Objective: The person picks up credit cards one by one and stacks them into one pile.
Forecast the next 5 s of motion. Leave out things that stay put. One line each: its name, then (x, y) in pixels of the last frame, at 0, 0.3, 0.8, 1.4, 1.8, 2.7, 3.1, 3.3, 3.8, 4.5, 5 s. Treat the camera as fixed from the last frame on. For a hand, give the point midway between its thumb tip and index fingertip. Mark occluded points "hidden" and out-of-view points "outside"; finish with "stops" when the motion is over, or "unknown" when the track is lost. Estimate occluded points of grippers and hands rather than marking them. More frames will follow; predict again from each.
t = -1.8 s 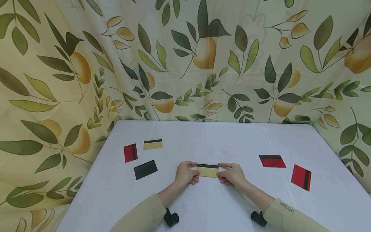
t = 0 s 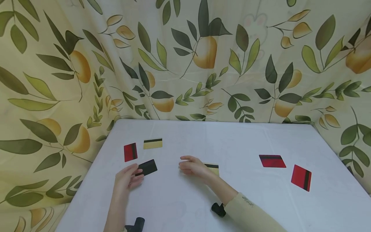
black card: (146, 168) (146, 168) (146, 168) (147, 168) (147, 167) (150, 170) (151, 169) (150, 168) (157, 162) (169, 160) (182, 160)
left hand: (144, 165) (136, 167) (133, 169) (138, 169) (139, 168) (143, 170) (146, 170) (146, 169) (154, 165) (165, 163) (178, 163)
right hand: (187, 161) (179, 163) (172, 160) (167, 160) (168, 159) (171, 162) (170, 164) (170, 163) (176, 159) (186, 160) (199, 161)

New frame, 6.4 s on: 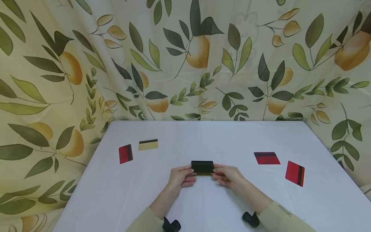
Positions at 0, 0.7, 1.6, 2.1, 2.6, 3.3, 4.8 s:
left hand: (199, 167) (200, 169) (200, 169) (200, 169) (200, 170) (198, 168) (143, 146)
right hand: (220, 167) (220, 168) (221, 168) (220, 169) (220, 169) (221, 168) (184, 144)

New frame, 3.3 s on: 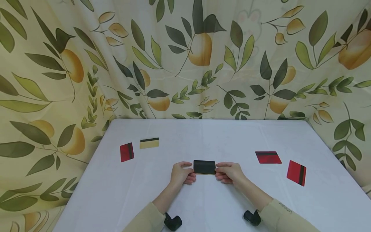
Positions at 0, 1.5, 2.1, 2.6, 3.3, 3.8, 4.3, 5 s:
left hand: (199, 167) (144, 144) (141, 140) (143, 139) (143, 140) (144, 140) (143, 142) (144, 146)
right hand: (222, 167) (185, 143) (179, 135) (178, 134) (175, 136) (175, 135) (175, 136) (174, 140)

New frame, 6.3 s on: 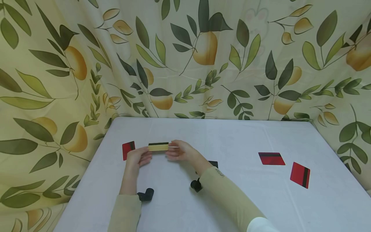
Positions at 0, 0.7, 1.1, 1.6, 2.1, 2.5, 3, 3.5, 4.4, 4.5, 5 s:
gold card with black stripe: (158, 146) (170, 144) (178, 147) (190, 152) (199, 156) (204, 160) (208, 164) (208, 166) stops
left hand: (155, 148) (166, 146) (175, 148) (186, 153) (194, 157) (200, 161) (205, 165) (205, 168) stops
right hand: (176, 143) (186, 142) (196, 146) (208, 152) (216, 157) (221, 161) (225, 165) (225, 167) stops

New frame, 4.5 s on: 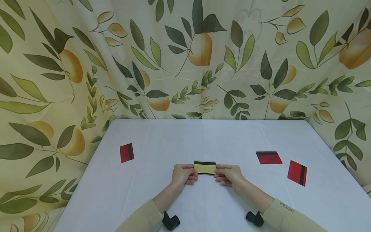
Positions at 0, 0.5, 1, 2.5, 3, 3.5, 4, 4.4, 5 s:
left hand: (202, 168) (202, 169) (202, 169) (157, 149) (132, 147) (118, 149) (117, 150) (119, 152) (120, 154)
right hand: (222, 168) (222, 168) (222, 168) (195, 148) (177, 148) (162, 149) (155, 146) (152, 145) (148, 147)

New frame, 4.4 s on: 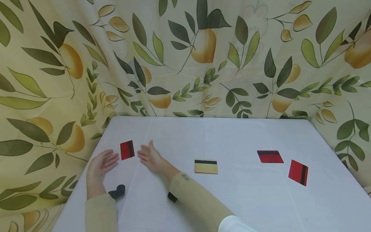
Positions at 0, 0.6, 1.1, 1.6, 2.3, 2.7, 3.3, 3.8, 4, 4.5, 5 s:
red card with black stripe: (127, 150) (127, 149) (128, 150) (130, 151) (134, 152) (136, 152) (141, 148) (150, 148) (154, 148) (166, 153) (174, 164)
left hand: (119, 149) (121, 151) (121, 152) (123, 151) (131, 152) (137, 155) (144, 154) (153, 154) (158, 154) (163, 152) (170, 160)
right hand: (153, 143) (149, 145) (150, 145) (150, 143) (154, 144) (154, 147) (155, 150) (163, 149) (168, 149) (180, 152) (188, 161)

